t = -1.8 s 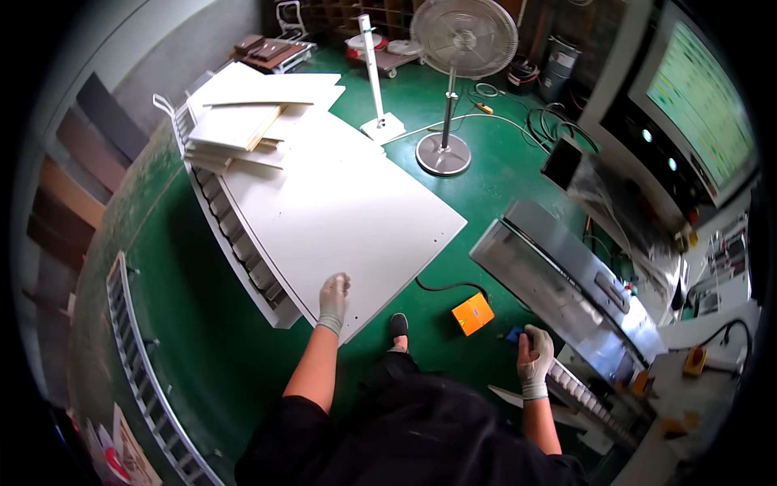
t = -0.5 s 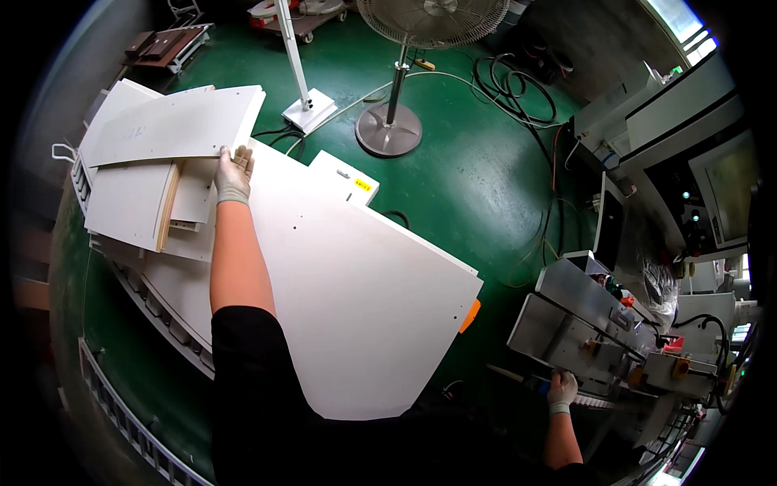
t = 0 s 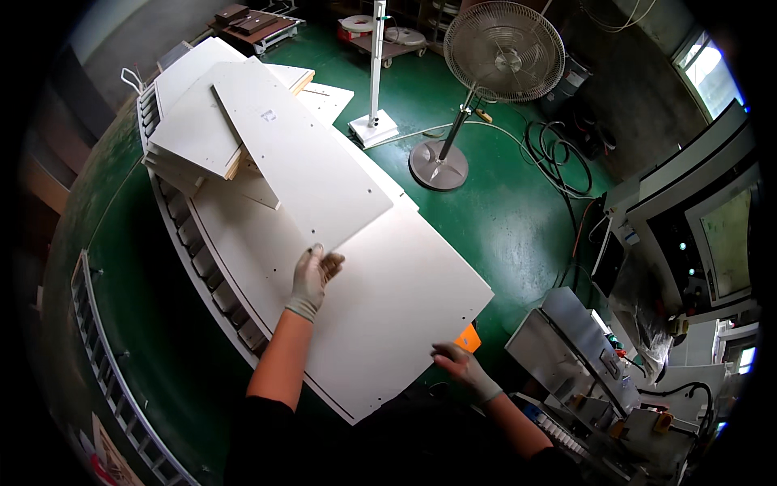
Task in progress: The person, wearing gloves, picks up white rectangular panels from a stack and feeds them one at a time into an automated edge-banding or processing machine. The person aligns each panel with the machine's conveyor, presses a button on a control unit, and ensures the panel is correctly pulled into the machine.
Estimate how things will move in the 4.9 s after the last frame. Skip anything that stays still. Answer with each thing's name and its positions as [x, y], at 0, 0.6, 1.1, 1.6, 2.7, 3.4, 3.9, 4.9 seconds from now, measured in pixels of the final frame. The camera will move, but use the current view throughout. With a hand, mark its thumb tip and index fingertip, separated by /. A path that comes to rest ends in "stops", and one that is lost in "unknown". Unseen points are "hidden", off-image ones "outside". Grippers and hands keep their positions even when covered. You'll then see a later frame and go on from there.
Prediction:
narrow white drilled panel: [295, 152] [444, 297] [576, 386] [597, 398] [609, 410] [635, 432] [614, 422] hidden
left hand: [317, 246]/[326, 250] [349, 255]/[361, 251] [362, 263]/[378, 261] [400, 285]/[414, 285] [441, 338]/[434, 338] [534, 372]/[541, 356] [543, 380]/[561, 357] [540, 378]/[550, 362]
right hand: [437, 359]/[436, 346] [497, 353]/[488, 345] [569, 407]/[562, 403] [558, 415]/[569, 412] [568, 440]/[586, 429] [557, 412]/[561, 410] [581, 419]/[580, 422] [572, 390]/[574, 383]

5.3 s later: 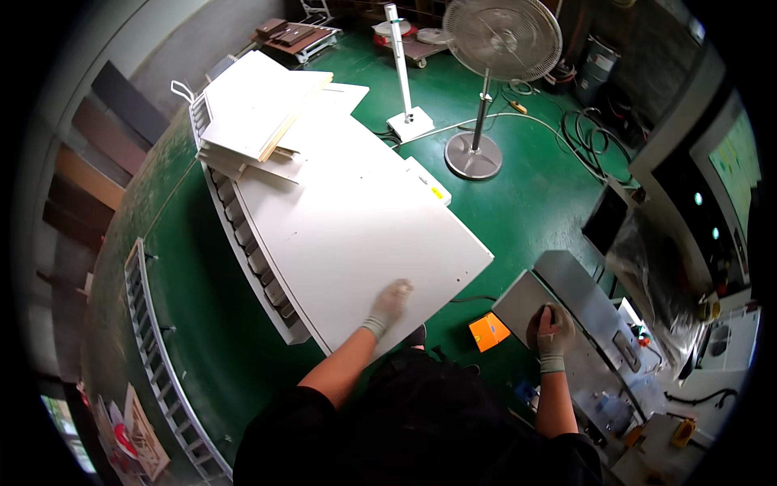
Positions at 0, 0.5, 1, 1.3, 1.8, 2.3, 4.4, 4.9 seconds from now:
square white grooved panel: [257, 112] [257, 112] [264, 111] [264, 123] [277, 185] [286, 230] [344, 339] [446, 385]
square white grooved panel: hidden hidden [300, 127] [319, 140] [363, 253] [382, 328] [343, 248] [343, 248]
left hand: [404, 287]/[406, 284] [261, 200]/[269, 200] [257, 155]/[266, 159] [280, 173]/[289, 177] [260, 275]/[277, 273] [276, 333]/[295, 332] [280, 342]/[296, 341] [335, 317]/[348, 319]
right hand: [549, 309]/[549, 307] [563, 313]/[563, 319] [568, 312]/[568, 323] [567, 306]/[567, 312] [407, 166]/[412, 161] [380, 228]/[401, 240] [442, 377]/[439, 384] [463, 444]/[447, 449]

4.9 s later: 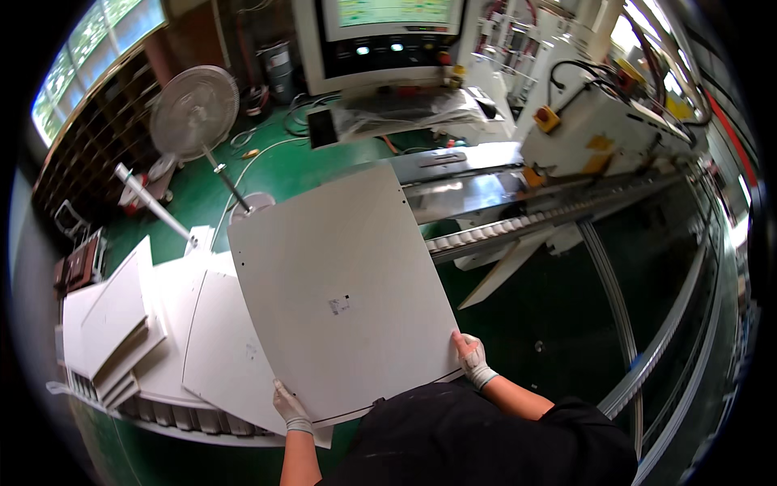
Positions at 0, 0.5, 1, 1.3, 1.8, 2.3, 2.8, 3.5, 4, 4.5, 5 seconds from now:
square white grooved panel: [342, 298] [458, 275] [518, 259] [557, 247] [638, 212] [636, 218] [608, 223] [614, 232] stops
square white grooved panel: [231, 352] [231, 352] [231, 352] [231, 352] [231, 352] [231, 352] [254, 348] [264, 357] [279, 386] [281, 381] [329, 326]
left hand: [274, 382]/[287, 377] [311, 362]/[321, 364] [339, 351]/[346, 354] [380, 332]/[384, 335] [469, 304]/[470, 316] [483, 269]/[481, 275] [291, 373]/[282, 374] [282, 427]/[289, 418] [290, 460]/[298, 453] [256, 443]/[266, 435] [259, 367]/[274, 369]
right hand: [453, 331]/[456, 351] [493, 334]/[489, 349] [537, 315]/[523, 314] [554, 317]/[541, 311] [604, 299]/[592, 290] [556, 311]/[547, 306] [583, 296]/[578, 293] [403, 350]/[401, 346] [373, 348]/[375, 336] [374, 350]/[386, 357] [451, 359]/[456, 374]

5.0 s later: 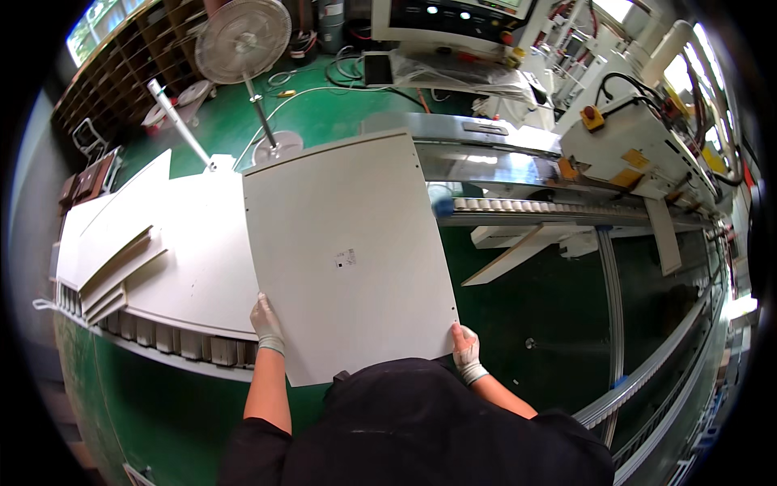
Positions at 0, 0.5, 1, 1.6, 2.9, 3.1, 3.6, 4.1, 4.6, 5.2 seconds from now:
square white grooved panel: [346, 259] [425, 244] [500, 228] [573, 228] [635, 236] [635, 236] [635, 236] hidden hidden hidden
large white drilled panel: hidden hidden hidden hidden hidden hidden [137, 257] [137, 257] [137, 257] [159, 283]
left hand: [258, 294]/[273, 300] [313, 261]/[323, 266] [383, 245]/[398, 253] [475, 235]/[485, 243] [386, 335]/[380, 331] [421, 320]/[415, 315] [293, 334]/[302, 331] [280, 319]/[294, 338] [286, 324]/[305, 344] [280, 318]/[299, 336]
right hand: [454, 324]/[456, 342] [505, 340]/[495, 336] [482, 336]/[468, 327] [543, 311]/[531, 301] [512, 288]/[504, 290] [462, 305]/[455, 310] [422, 268]/[417, 274] [295, 252]/[297, 261] [178, 202]/[182, 214] [179, 243]/[192, 252]

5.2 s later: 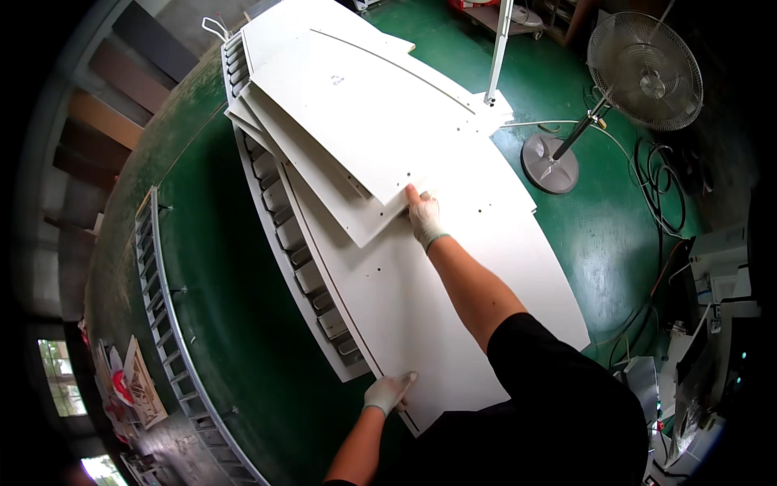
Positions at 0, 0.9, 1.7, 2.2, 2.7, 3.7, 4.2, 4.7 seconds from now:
long white grooved panel: [358, 97] [411, 200] [424, 263] [430, 300] [426, 309] [440, 327] [509, 389] [535, 421]
long white grooved panel: [358, 188] [420, 294] [419, 367] hidden hidden [446, 328] stops
large white drilled panel: [346, 207] [396, 328] [389, 381] [550, 383] stops
left hand: [416, 374]/[408, 389] [371, 357]/[383, 355] [389, 381]/[394, 384] [386, 407]/[378, 409] [410, 401]/[403, 399] [403, 405]/[406, 409] [384, 354]/[407, 351] [392, 345]/[407, 335]
right hand: [407, 184]/[410, 200] [470, 319]/[465, 320] [469, 381]/[460, 374] [461, 435]/[459, 436] [505, 442]/[499, 439] [493, 430]/[484, 434] [576, 469]/[569, 472] [571, 485]/[570, 480]

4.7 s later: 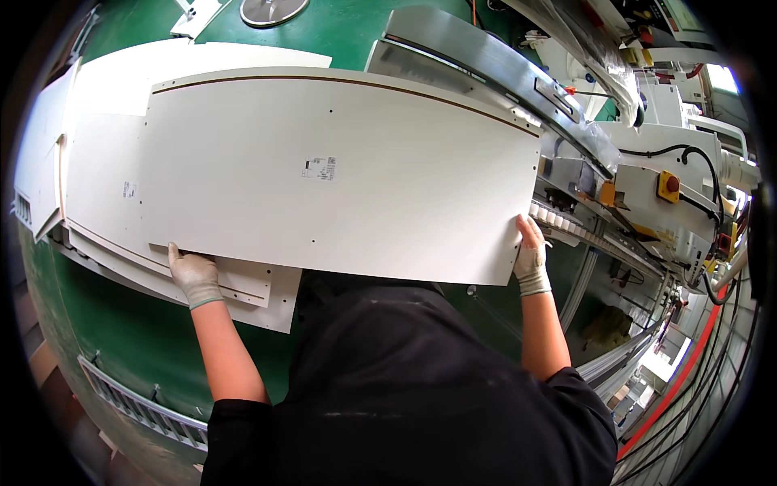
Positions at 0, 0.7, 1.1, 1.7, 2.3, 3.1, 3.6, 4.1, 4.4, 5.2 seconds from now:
long white grooved panel: [328, 174] [447, 155] [496, 169] [565, 203] [586, 216] [623, 234] [633, 269] [633, 269] [633, 269] hidden
long white grooved panel: [131, 200] [131, 200] [131, 200] [131, 200] [131, 200] [131, 200] [131, 200] [167, 200] [171, 210] [191, 251]
left hand: [170, 243]/[180, 224] [192, 194]/[217, 179] [273, 177]/[297, 167] [443, 257]/[427, 254] [478, 148]/[481, 122] [449, 128]/[456, 108] [430, 143]/[432, 116] [229, 274]/[192, 264] [213, 269]/[192, 267] [279, 295]/[287, 292]
right hand: [520, 218]/[512, 214] [561, 246]/[544, 231] [533, 247]/[524, 231] [580, 261]/[576, 249] [550, 243]/[541, 228] [574, 256]/[567, 243] [510, 224]/[500, 220] [424, 207]/[414, 203] [313, 176]/[318, 143] [323, 273]/[325, 277]

